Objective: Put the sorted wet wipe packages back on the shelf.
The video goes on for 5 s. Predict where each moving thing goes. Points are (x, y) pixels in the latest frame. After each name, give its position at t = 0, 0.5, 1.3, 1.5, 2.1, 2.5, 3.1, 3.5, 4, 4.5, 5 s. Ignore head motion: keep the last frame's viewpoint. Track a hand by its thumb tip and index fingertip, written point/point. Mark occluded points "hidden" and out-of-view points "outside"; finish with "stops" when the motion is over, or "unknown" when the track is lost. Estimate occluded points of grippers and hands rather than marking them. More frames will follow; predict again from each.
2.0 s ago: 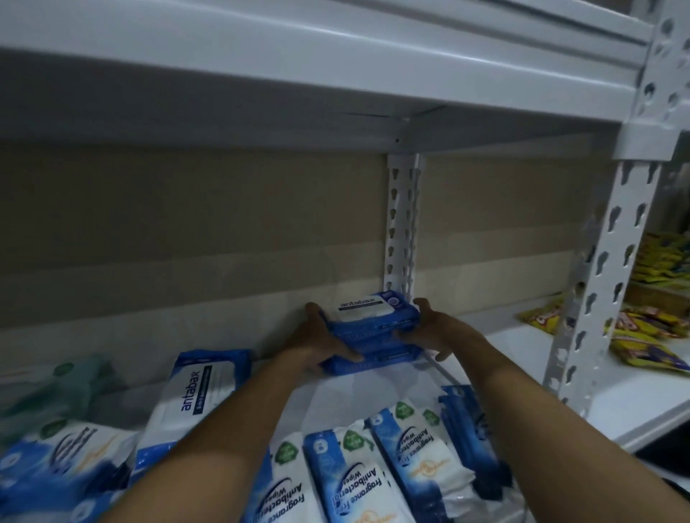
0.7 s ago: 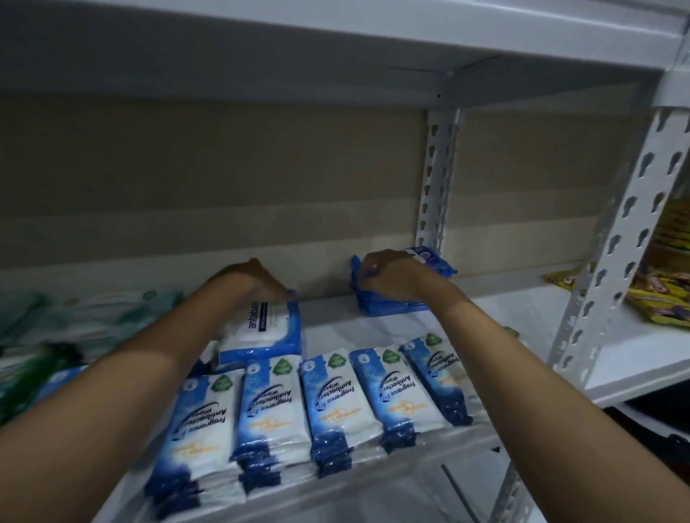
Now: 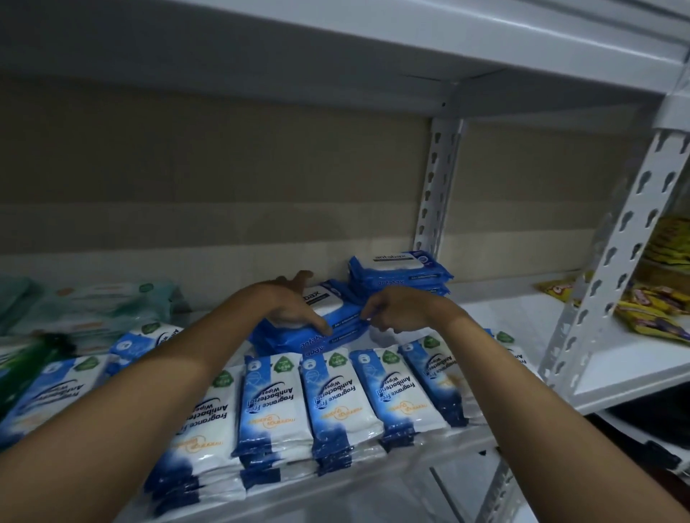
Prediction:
stack of dark blue Antabax wipe packs: (313, 318) (308, 311) (313, 296) (306, 297) stops
stack of blue-white wipe packs: (203, 437) (203, 437) (203, 437) (203, 437) (203, 430) (178, 417) (171, 413) stops
stack of blue-white wipe packs: (274, 412) (274, 412) (274, 412) (274, 412) (274, 412) (250, 383) (246, 375) stops
stack of blue-white wipe packs: (340, 403) (340, 403) (340, 403) (340, 403) (340, 403) (340, 403) (350, 401) (312, 368) (303, 360) stops
stack of blue-white wipe packs: (399, 393) (399, 393) (399, 393) (399, 393) (399, 393) (399, 393) (390, 400) (344, 353) (371, 352) stops
stack of blue-white wipe packs: (440, 375) (440, 375) (440, 375) (440, 375) (440, 375) (440, 375) (440, 375) (440, 375) (440, 375) (459, 381) (441, 347)
stack of blue-white wipe packs: (512, 350) (512, 350) (512, 350) (512, 350) (512, 350) (512, 350) (512, 350) (512, 350) (512, 350) (505, 377) (496, 362)
left hand: (332, 335)/(310, 273) (303, 347)/(292, 279) (300, 327)/(273, 283) (294, 306)/(274, 270) (249, 489)/(242, 360) (214, 474)/(215, 357) (371, 442)/(361, 355) (335, 397)/(319, 337) (422, 403)/(406, 342) (471, 412)/(474, 372) (442, 372)/(454, 349)
right hand: (377, 320)/(361, 321) (360, 332)/(358, 334) (355, 326)/(349, 312) (336, 326)/(327, 306) (277, 481)/(252, 363) (245, 437)/(238, 337) (416, 441)/(371, 354) (368, 390)/(333, 323) (446, 332)/(442, 293) (462, 358)/(487, 329) (461, 338)/(482, 337)

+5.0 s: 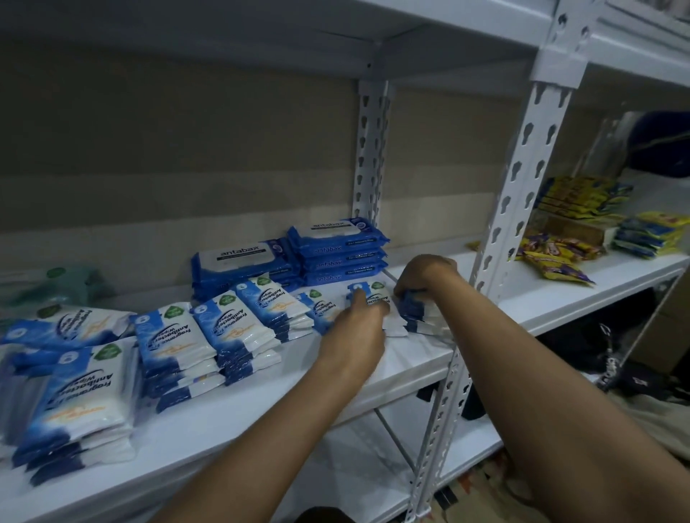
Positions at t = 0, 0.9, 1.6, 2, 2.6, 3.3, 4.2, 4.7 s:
stack of blue-white wipe packs: (374, 304) (377, 304) (379, 311) (359, 311) (346, 302) (358, 295) (387, 278) (380, 273)
stack of blue-white wipe packs: (423, 313) (424, 315) (423, 317) (417, 316) (419, 298) (417, 321) (426, 324) (421, 316)
single blue-white wipe pack: (318, 306) (332, 302) (378, 298) hidden hidden hidden hidden hidden
left hand: (374, 326)/(385, 305) (314, 297)/(345, 291) (358, 314)/(400, 291) (347, 322)/(365, 286) (384, 283)/(344, 253) (350, 317)/(347, 275) (380, 261)/(353, 258) (371, 268)/(364, 264)
right hand: (394, 295)/(412, 292) (450, 325)/(399, 295) (449, 331)/(419, 304) (441, 340)/(436, 319) (411, 313)/(419, 284) (397, 340)/(414, 314) (402, 334)/(422, 285) (385, 269)/(401, 284)

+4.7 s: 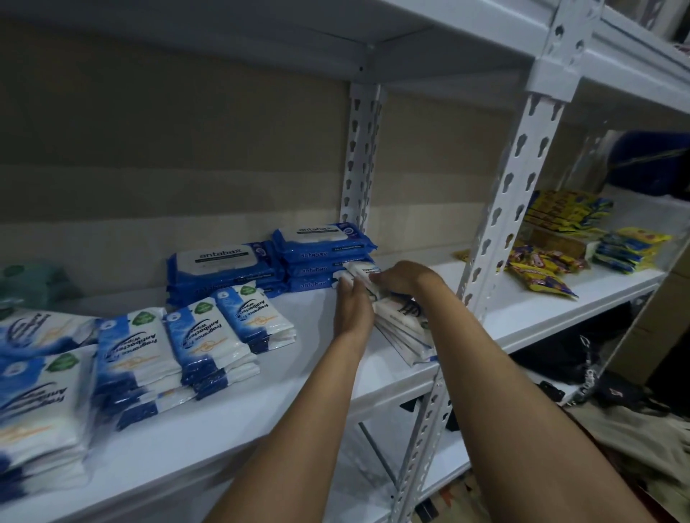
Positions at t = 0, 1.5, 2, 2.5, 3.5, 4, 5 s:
stack of blue-white wipe packs: (211, 344) (211, 344) (211, 344) (211, 344) (211, 344) (211, 344) (217, 362)
stack of blue-white wipe packs: (257, 316) (257, 316) (257, 316) (257, 316) (257, 316) (249, 324) (280, 357)
stack of blue-white wipe packs: (408, 327) (412, 328) (413, 330) (400, 328) (402, 342) stops
left hand: (357, 275)/(350, 271) (362, 259)/(348, 260) (355, 259)/(361, 269) (343, 267)/(376, 274) (290, 294)/(302, 291) (236, 378)/(232, 313) (263, 330)/(250, 291)
right hand: (372, 277)/(387, 293) (380, 331)/(408, 310) (378, 314)/(403, 300) (365, 279)/(387, 283) (331, 276)/(326, 285) (231, 300)/(243, 296) (329, 345)/(271, 296)

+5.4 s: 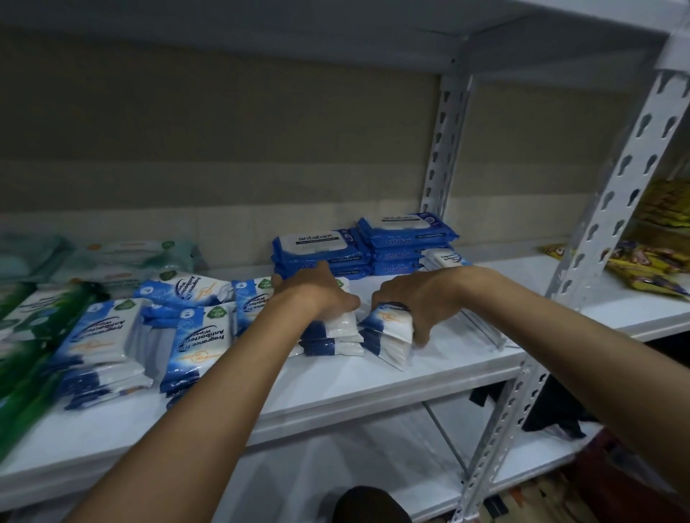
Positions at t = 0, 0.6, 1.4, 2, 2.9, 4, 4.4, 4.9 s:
stack of blue-white wipe packs: (332, 321) (353, 316) (368, 297) (417, 278) (423, 272) stops
stack of blue-white wipe packs: (389, 331) (444, 333) (456, 333) (457, 323) (459, 312) stops
left hand: (358, 297)/(326, 264) (368, 335)/(352, 279) (381, 328)/(373, 280) (406, 307)/(412, 269) (407, 293)/(407, 270) (418, 282)/(414, 299) (417, 273)/(414, 286) (423, 271)/(406, 262)
right hand: (416, 350)/(373, 316) (421, 349)/(442, 317) (450, 358)/(467, 322) (446, 351)/(462, 314) (445, 340)/(453, 317) (464, 250)/(483, 280) (455, 255)/(460, 277) (452, 248)/(465, 250)

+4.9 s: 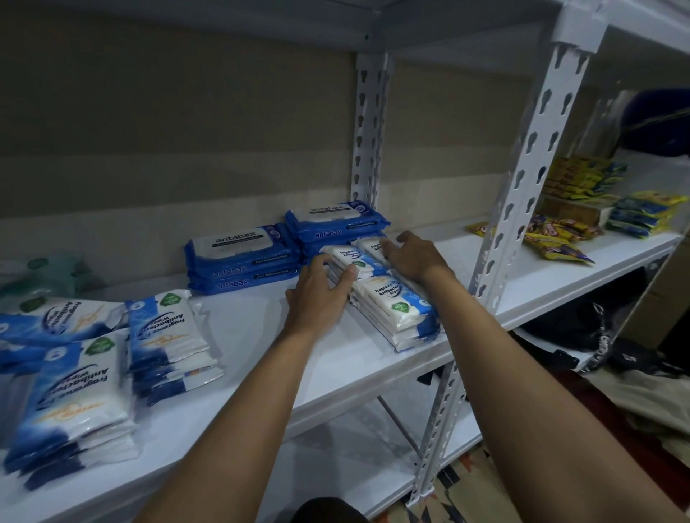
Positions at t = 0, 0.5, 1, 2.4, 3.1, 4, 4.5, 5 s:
stack of blue-white wipe packs: (73, 403) (73, 403) (73, 403) (73, 403) (73, 403) (73, 403) (73, 403) (88, 383)
stack of blue-white wipe packs: (423, 294) (423, 294) (442, 293) (436, 290) stops
left hand: (354, 264)/(337, 255) (377, 287)/(359, 256) (402, 323)/(396, 277) (363, 295)/(344, 264) (355, 273)/(342, 260) (307, 313)/(307, 297) (156, 372)/(138, 346) (149, 417)/(130, 375)
right hand: (383, 236)/(397, 237) (401, 239)/(399, 239) (412, 286)/(415, 261) (401, 248)/(420, 236) (376, 246)/(392, 240) (349, 249)/(337, 244) (209, 305)/(226, 289) (168, 311)/(183, 302)

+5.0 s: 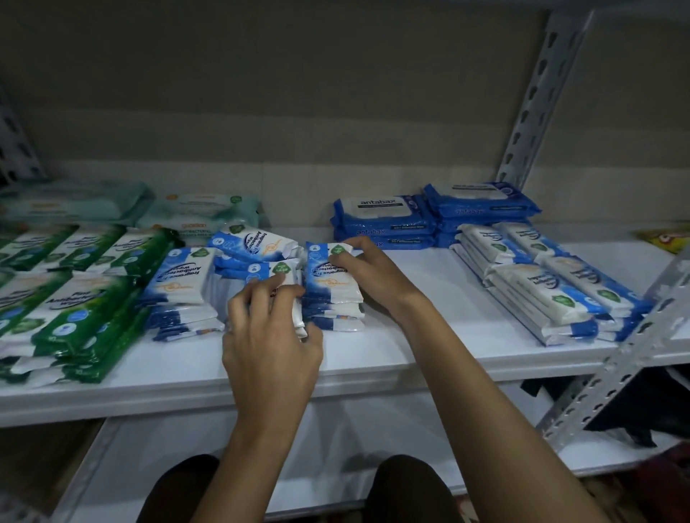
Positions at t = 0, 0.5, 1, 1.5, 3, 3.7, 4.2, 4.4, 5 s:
stack of blue-white wipe packs: (275, 293) (316, 291) (314, 306) (313, 301) (322, 313) (471, 317) (497, 305) (498, 305) (501, 299)
stack of blue-white wipe packs: (333, 285) (389, 307) (393, 317) (412, 316) (451, 248) (459, 249) stops
left hand: (309, 332)/(300, 296) (336, 334)/(342, 296) (341, 357)/(331, 313) (325, 335)/(300, 253) (316, 351)/(321, 269) (443, 326)/(418, 262) (455, 312)/(461, 296) (452, 313)/(468, 306) (465, 327)/(477, 288)
right hand: (329, 253)/(337, 250) (404, 305)/(400, 247) (416, 340)/(392, 286) (428, 344)/(417, 295) (432, 280)/(425, 268) (475, 352)/(497, 310) (475, 339)/(531, 302) (489, 350)/(500, 344) (514, 337)/(502, 327)

